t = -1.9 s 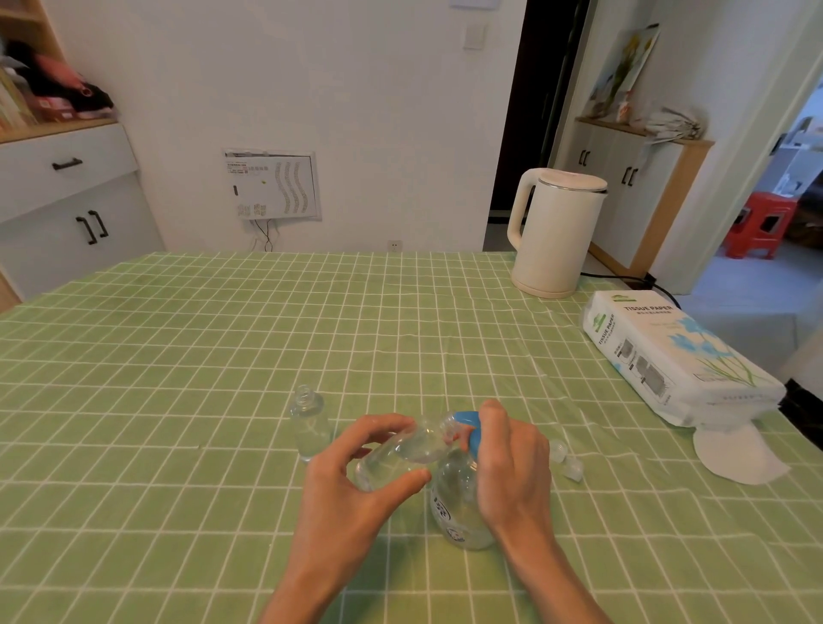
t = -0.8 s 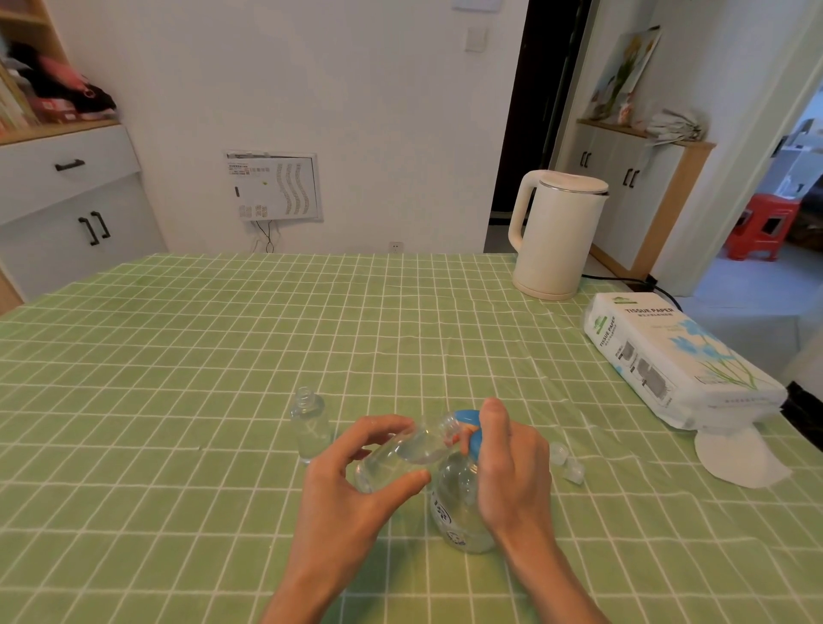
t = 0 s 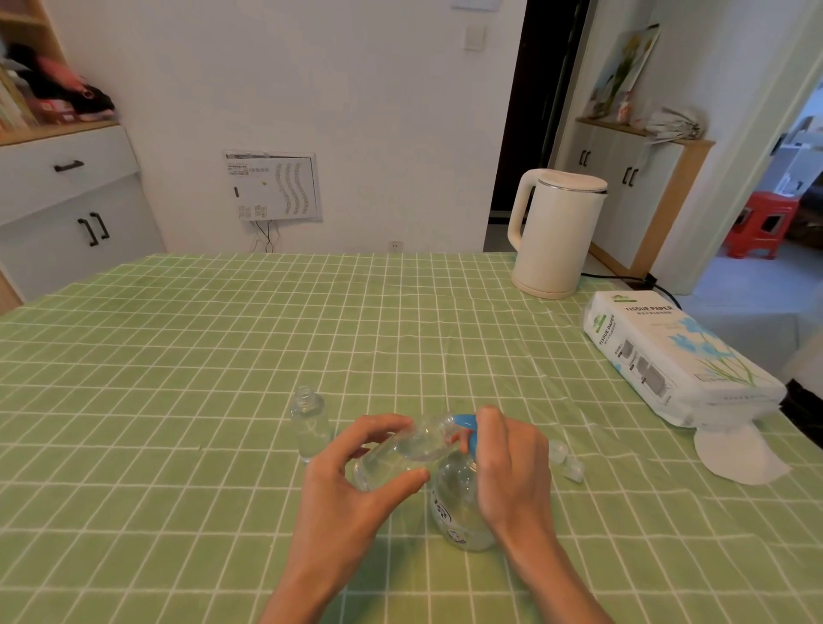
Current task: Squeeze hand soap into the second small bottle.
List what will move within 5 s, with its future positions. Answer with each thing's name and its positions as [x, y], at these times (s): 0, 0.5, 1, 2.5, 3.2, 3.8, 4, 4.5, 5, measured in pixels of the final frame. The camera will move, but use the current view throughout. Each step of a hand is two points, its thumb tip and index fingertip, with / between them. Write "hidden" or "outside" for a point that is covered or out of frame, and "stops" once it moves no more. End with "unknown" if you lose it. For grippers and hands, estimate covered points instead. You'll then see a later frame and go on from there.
right hand: [485, 411]/[457, 461] [499, 398]/[444, 447] [494, 403]/[448, 457] [495, 398]/[451, 462] [499, 394]/[442, 442] [479, 319]/[484, 377] [471, 342]/[463, 398] [465, 340]/[446, 395] [460, 351]/[443, 406]

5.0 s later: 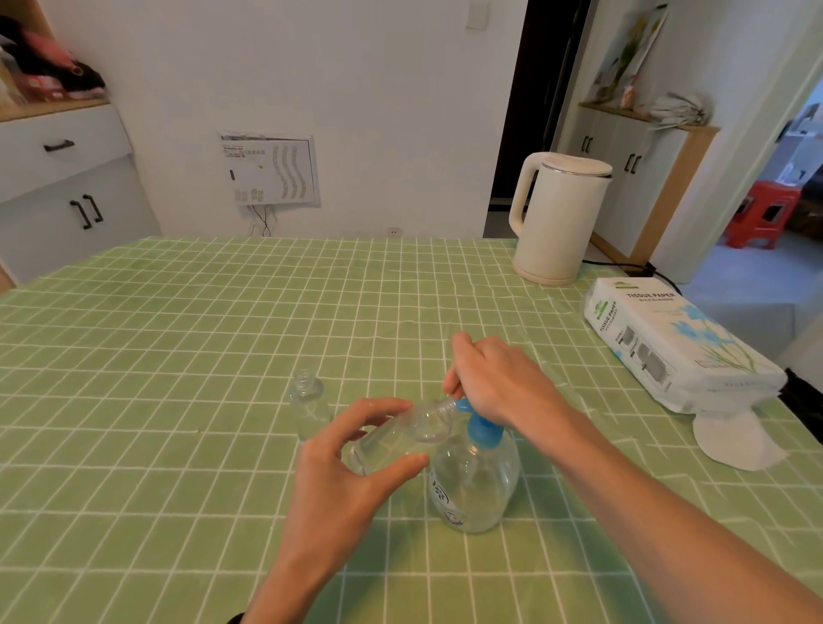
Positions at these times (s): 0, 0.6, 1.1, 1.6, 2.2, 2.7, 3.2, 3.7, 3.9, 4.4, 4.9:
right hand: [462, 336]/[444, 391] [463, 331]/[448, 384] [461, 331]/[451, 381] [458, 341]/[447, 392] [458, 337]/[448, 388] [460, 328]/[452, 377] [461, 336]/[451, 384] [462, 343]/[450, 387] [461, 335]/[452, 382] [459, 342]/[451, 388] [463, 337]/[456, 378]

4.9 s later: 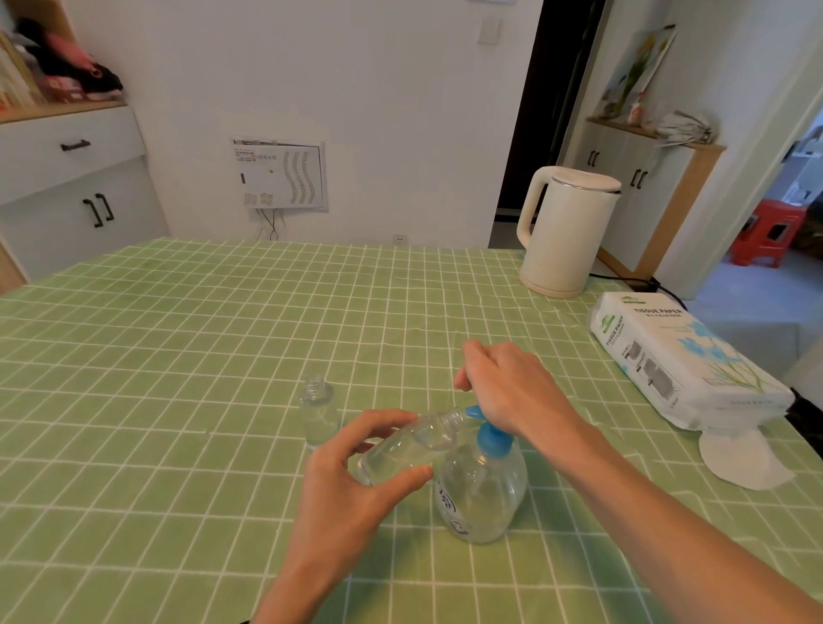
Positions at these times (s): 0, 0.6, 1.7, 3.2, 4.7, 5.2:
right hand: [473, 346]/[465, 387] [470, 341]/[459, 388] [474, 358]/[464, 391] [470, 346]/[481, 396] [501, 335]/[455, 393] [499, 400]/[466, 454]

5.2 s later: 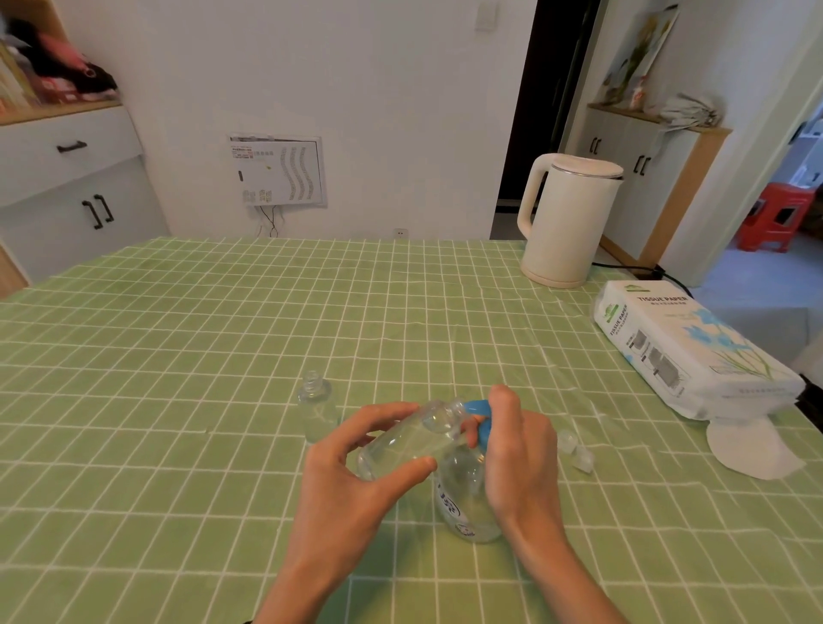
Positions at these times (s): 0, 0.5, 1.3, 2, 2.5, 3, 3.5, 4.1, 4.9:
clear soap bottle with blue pump: [469, 486] [469, 488] [469, 487] [469, 488] [469, 487] [469, 489] [468, 488] [466, 460] [474, 393]
left hand: [433, 467]/[421, 411] [433, 471]/[421, 414] [430, 471]/[415, 418] [428, 468]/[413, 415] [428, 467]/[414, 414] [432, 468]/[417, 416] [434, 469]/[419, 415] [423, 466]/[406, 417] [416, 473]/[395, 429]
right hand: [499, 395]/[466, 450] [504, 387]/[457, 448] [501, 395]/[462, 447] [503, 400]/[457, 441] [506, 386]/[456, 440] [499, 401]/[463, 451] [496, 402]/[462, 448] [511, 361]/[452, 411] [504, 303]/[467, 323]

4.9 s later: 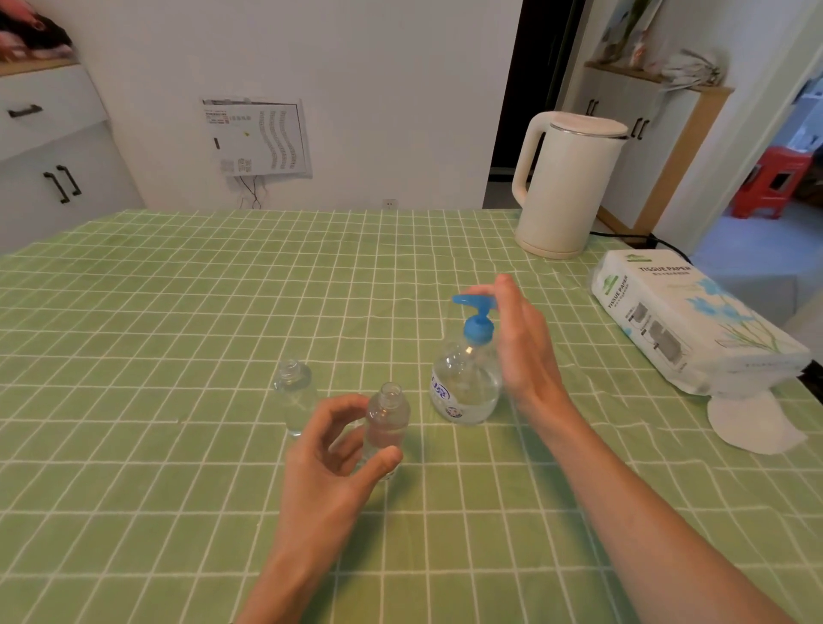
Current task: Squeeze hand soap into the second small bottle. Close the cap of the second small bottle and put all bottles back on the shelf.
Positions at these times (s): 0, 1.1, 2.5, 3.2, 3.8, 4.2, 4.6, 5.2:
small clear plastic bottle: [383, 428] [395, 479] [394, 528] [393, 532] [393, 530] [396, 518] [399, 458] [389, 416]
small translucent bottle cap: hidden [568, 451] [441, 523] [443, 523] [437, 524] [441, 492] [429, 430] [388, 381]
left hand: [404, 462]/[381, 417] [413, 516]/[384, 449] [424, 548]/[411, 473] [418, 558]/[411, 487] [414, 563]/[410, 491] [426, 543]/[417, 463] [421, 483]/[407, 428] [405, 449]/[380, 390]
right hand: [499, 277]/[459, 299] [536, 453]/[558, 441] [447, 509]/[434, 452] [442, 514]/[446, 487] [436, 534]/[422, 477] [438, 496]/[440, 486] [438, 444]/[426, 397] [548, 434]/[563, 393]

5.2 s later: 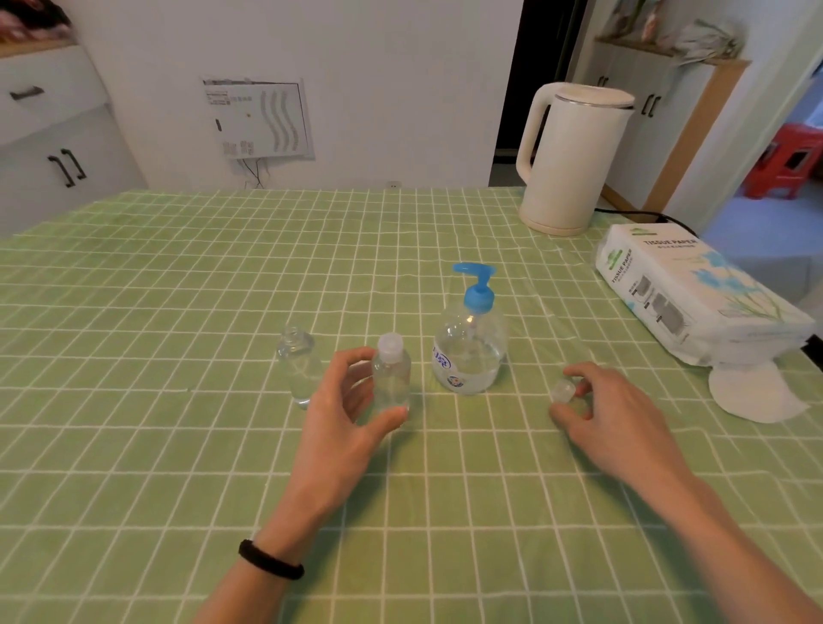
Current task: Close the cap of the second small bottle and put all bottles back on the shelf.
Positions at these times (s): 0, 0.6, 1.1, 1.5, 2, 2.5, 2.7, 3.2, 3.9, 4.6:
small clear plastic bottle: [301, 365] [301, 365] [296, 373] [322, 442] [386, 486] [390, 496] [388, 499] [386, 500] [382, 488] [350, 390]
small translucent bottle cap: [563, 391] [560, 396] [556, 400] [500, 430] [455, 459] [444, 470] [442, 472] [443, 478] [437, 464] [346, 353]
left hand: [408, 414]/[382, 357] [320, 397]/[269, 351] [322, 385]/[294, 353] [358, 466]/[326, 404] [419, 518]/[404, 443] [423, 527]/[410, 454] [423, 527]/[410, 454] [420, 529]/[412, 458] [415, 518]/[402, 456] [363, 418]/[349, 372]
right hand: [548, 403]/[565, 364] [544, 396]/[551, 386] [546, 397]/[551, 378] [494, 435]/[479, 408] [460, 469]/[445, 442] [450, 486]/[423, 433] [440, 479]/[436, 446] [441, 489]/[431, 440] [420, 470]/[433, 463] [461, 388]/[517, 325]

